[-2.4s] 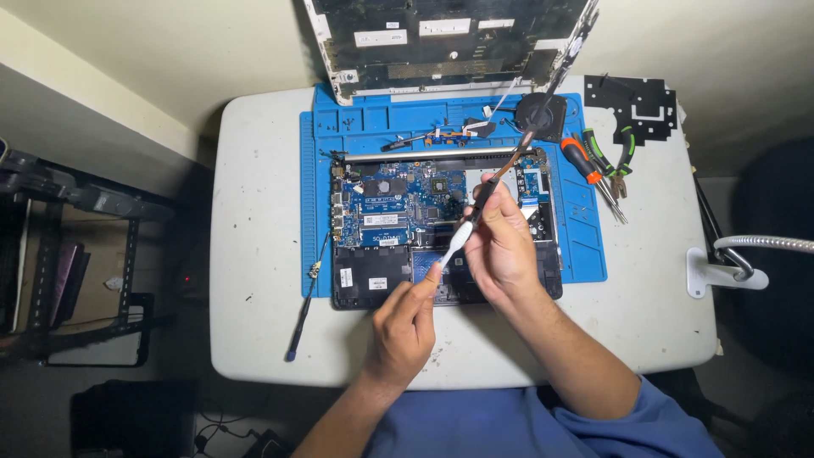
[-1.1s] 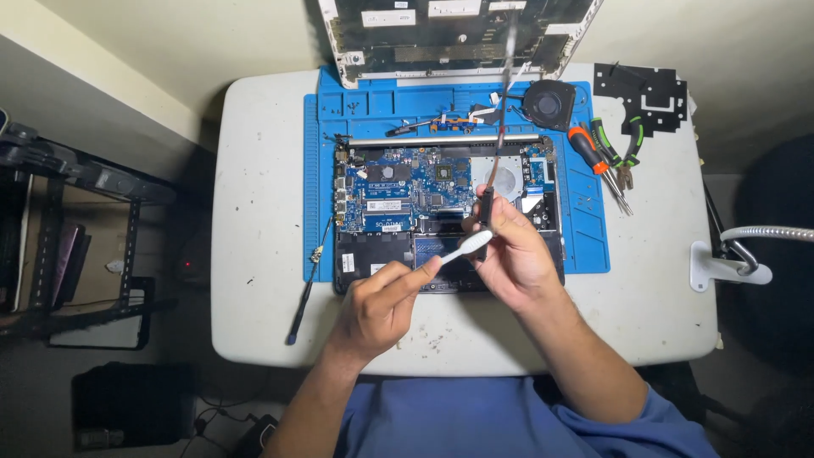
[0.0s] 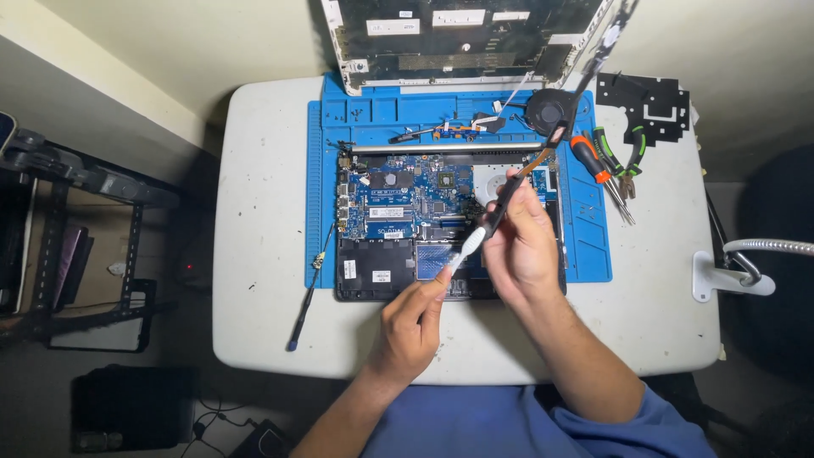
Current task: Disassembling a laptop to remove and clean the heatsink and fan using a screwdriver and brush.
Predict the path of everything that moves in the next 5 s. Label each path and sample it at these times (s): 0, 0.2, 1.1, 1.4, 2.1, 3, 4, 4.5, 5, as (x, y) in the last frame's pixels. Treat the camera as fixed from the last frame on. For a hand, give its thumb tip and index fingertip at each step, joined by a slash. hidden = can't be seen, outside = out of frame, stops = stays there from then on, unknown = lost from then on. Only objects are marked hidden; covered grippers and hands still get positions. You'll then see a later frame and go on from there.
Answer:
black heatsink with heat pipe: (560, 132) (527, 149) (501, 132) (465, 177) (469, 185) (444, 182) (433, 179) stops
black and white toothbrush: (444, 276) (439, 270) (465, 328) (460, 334) stops
left hand: (439, 295)/(448, 271) (433, 287)/(441, 263) (445, 335)/(465, 327) (447, 326)/(457, 313) (345, 186)/(366, 172) (342, 182)/(364, 171) stops
right hand: (512, 194)/(507, 174) (483, 219)/(475, 199) (535, 188)/(529, 172) (534, 183)/(516, 176) (532, 186)/(521, 180) (508, 173)/(501, 157) (478, 165)/(475, 150) stops

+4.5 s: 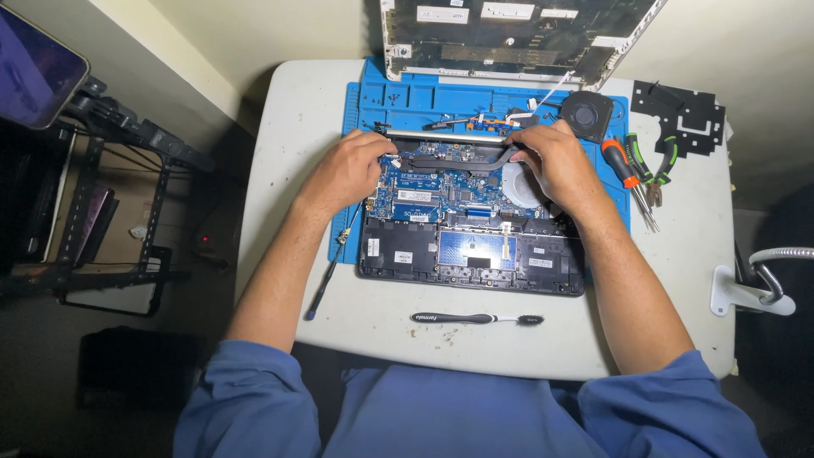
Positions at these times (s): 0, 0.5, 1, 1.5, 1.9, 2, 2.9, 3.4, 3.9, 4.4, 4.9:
left hand: (371, 157)/(396, 151) (372, 157)/(396, 151) (372, 157)/(395, 151) (372, 156)/(397, 150) (373, 158)/(396, 152) (379, 162)/(397, 151) (404, 167)/(401, 162) (405, 167)/(401, 164) (401, 168)/(404, 160) (353, 265)/(335, 260) (330, 273)/(328, 264)
right hand: (508, 156)/(508, 141) (507, 156)/(507, 140) (510, 156)/(510, 142) (505, 157)/(506, 142) (505, 156)/(506, 142) (504, 156)/(505, 143) (514, 158)/(514, 148) (526, 160)/(520, 156) (486, 181)/(481, 172) (507, 182)/(497, 154) (510, 191)/(497, 165)

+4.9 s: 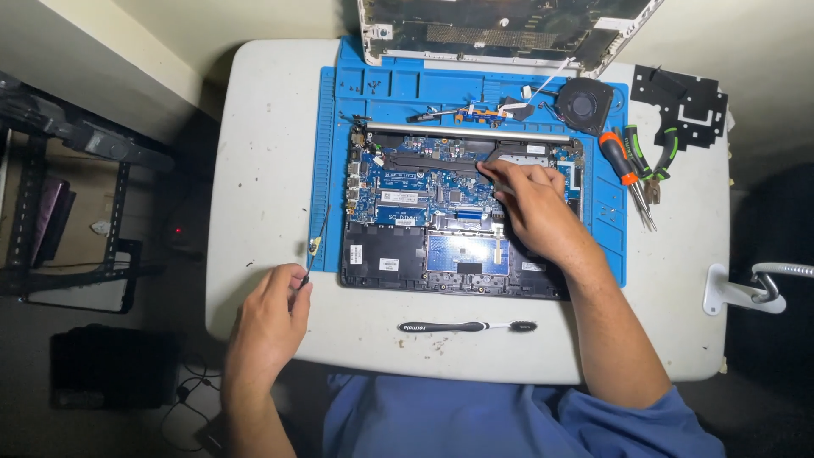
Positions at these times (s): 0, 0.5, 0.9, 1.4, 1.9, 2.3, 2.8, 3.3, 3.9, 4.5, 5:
black heatsink with heat pipe: (450, 164) (452, 164) (452, 164) (452, 164) (452, 164) (452, 164) (452, 164) (452, 165) (455, 162) (471, 225) (488, 280)
slim black screwdriver with yellow magnet: (308, 270) (389, 263) (397, 256) (401, 241) (397, 239) (398, 238) (400, 235) (401, 237) (401, 239) (306, 289) (316, 368)
left hand: (306, 288)/(304, 277) (376, 277)/(377, 266) (386, 263)/(391, 259) (384, 242)/(388, 245) (376, 233)/(380, 244) (376, 231)/(379, 242) (376, 231)/(384, 237) (381, 236)/(385, 242) (385, 240)/(386, 243) (362, 265)/(340, 222) (387, 324)/(366, 272)
right hand: (500, 194)/(486, 166) (489, 198)/(479, 182) (455, 235)/(459, 232) (457, 223)/(461, 220) (455, 222)/(458, 222) (455, 219)/(460, 219) (486, 182)/(486, 167) (494, 151)/(491, 151) (499, 148)/(496, 143) (541, 203)/(552, 180) (577, 235)/(562, 236)

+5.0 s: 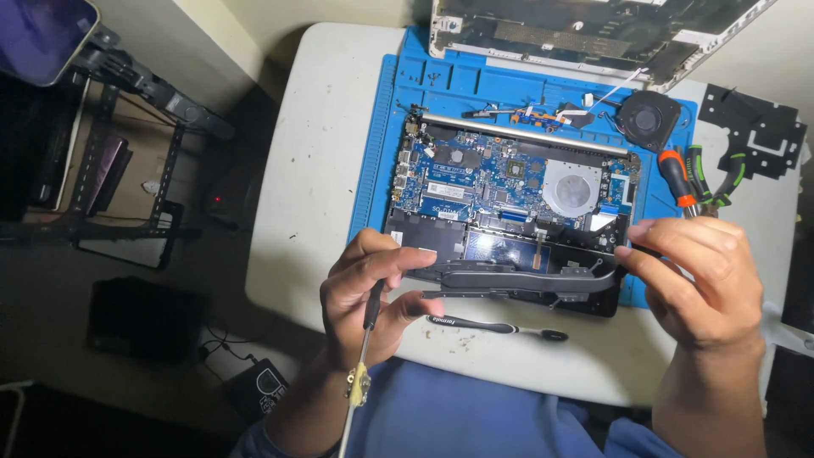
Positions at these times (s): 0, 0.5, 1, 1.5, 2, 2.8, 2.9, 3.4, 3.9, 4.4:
black heatsink with heat pipe: (541, 281) (556, 312) (555, 313) (554, 319) (556, 316) (568, 312) (568, 315) (570, 321) (568, 323) (569, 332)
slim black screwdriver with yellow magnet: (365, 341) (364, 392) (356, 394) (347, 385) (351, 381) (360, 402) (360, 408) (356, 418) (355, 438) (350, 451)
left hand: (441, 308)/(427, 255) (447, 354)/(439, 293) (442, 357)/(433, 298) (433, 344)/(425, 295) (435, 337)/(426, 289) (438, 338)/(438, 292) (441, 345)/(440, 298) (439, 360)/(441, 316) (442, 374)/(441, 328) (443, 390)/(441, 340)
right hand: (643, 247)/(626, 247) (666, 278)/(647, 268) (661, 283)/(643, 270) (685, 285)/(655, 284) (694, 280)/(655, 284) (693, 281)/(666, 275) (695, 283)/(664, 275) (688, 295)/(668, 280) (682, 281)/(659, 273) (672, 278)/(662, 274)

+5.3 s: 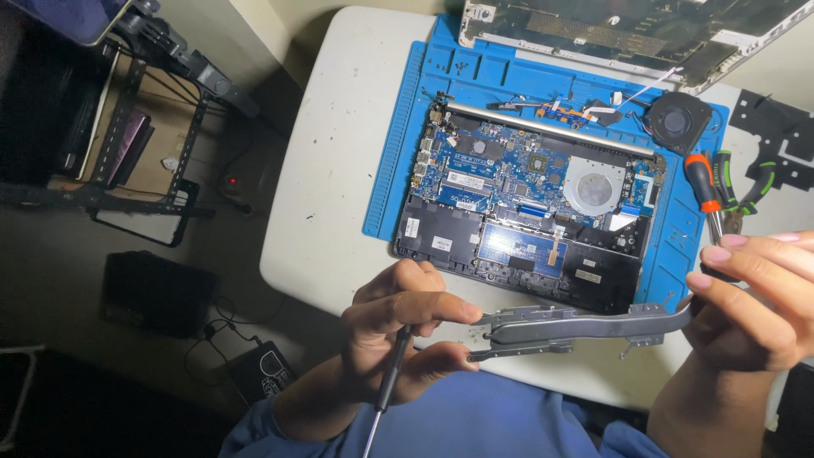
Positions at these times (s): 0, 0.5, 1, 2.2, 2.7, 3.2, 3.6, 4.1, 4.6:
black heatsink with heat pipe: (598, 327) (579, 318) (582, 319) (581, 327) (580, 328) (572, 306) (572, 303) (574, 306) (571, 299)
slim black screwdriver with yellow magnet: (378, 416) (366, 377) (365, 372) (354, 405) (355, 411) (361, 389) (362, 371) (365, 373) (369, 363)
left hand: (469, 364)/(469, 316) (435, 318)/(434, 281) (434, 311)/(431, 277) (452, 361)/(451, 307) (454, 373)/(455, 317) (453, 333)/(452, 287) (450, 314)/(446, 275) (453, 324)/(451, 280) (457, 312)/(456, 270)
right hand: (708, 297)/(700, 282) (737, 298)/(710, 294) (737, 310)/(722, 300) (702, 310)/(703, 294) (687, 297)/(694, 290) (678, 279)/(669, 268) (683, 286)/(670, 271) (681, 281)/(674, 270) (710, 280)/(662, 260)

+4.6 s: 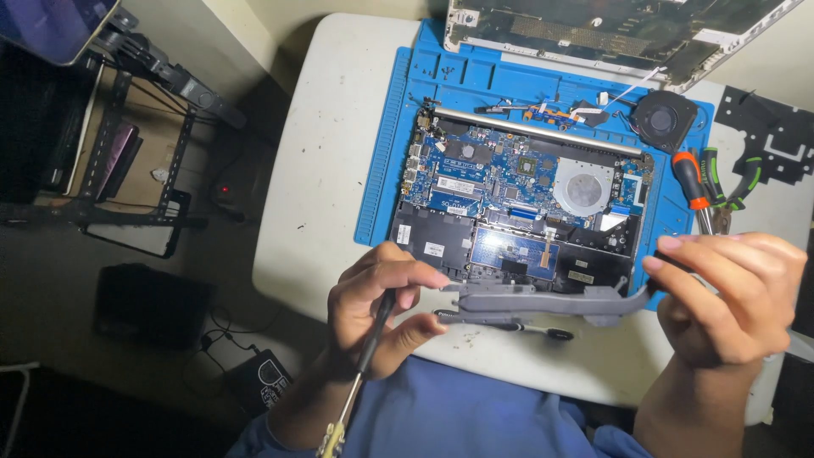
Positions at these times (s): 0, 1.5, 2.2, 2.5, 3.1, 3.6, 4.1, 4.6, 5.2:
black heatsink with heat pipe: (560, 304) (512, 158) (512, 159) (512, 160) (513, 162) (511, 162) (510, 160) (535, 162) (535, 162)
slim black screwdriver with yellow magnet: (356, 382) (390, 190) (391, 191) (393, 191) (392, 192) (392, 191) (397, 191) (479, 210) (506, 241)
left hand: (444, 325)/(441, 282) (411, 163)/(410, 158) (413, 165)/(413, 160) (414, 165)/(413, 160) (413, 166)/(414, 161) (411, 164)/(412, 159) (413, 168)/(410, 166) (470, 223)/(466, 210) (492, 250)/(494, 238)
right hand: (694, 282)/(648, 262) (567, 155)/(559, 155) (570, 152)/(560, 154) (570, 152)/(557, 154) (569, 159)/(558, 156) (542, 184)/(520, 172) (531, 187)/(510, 169) (556, 221)/(566, 202) (585, 235)/(599, 232)

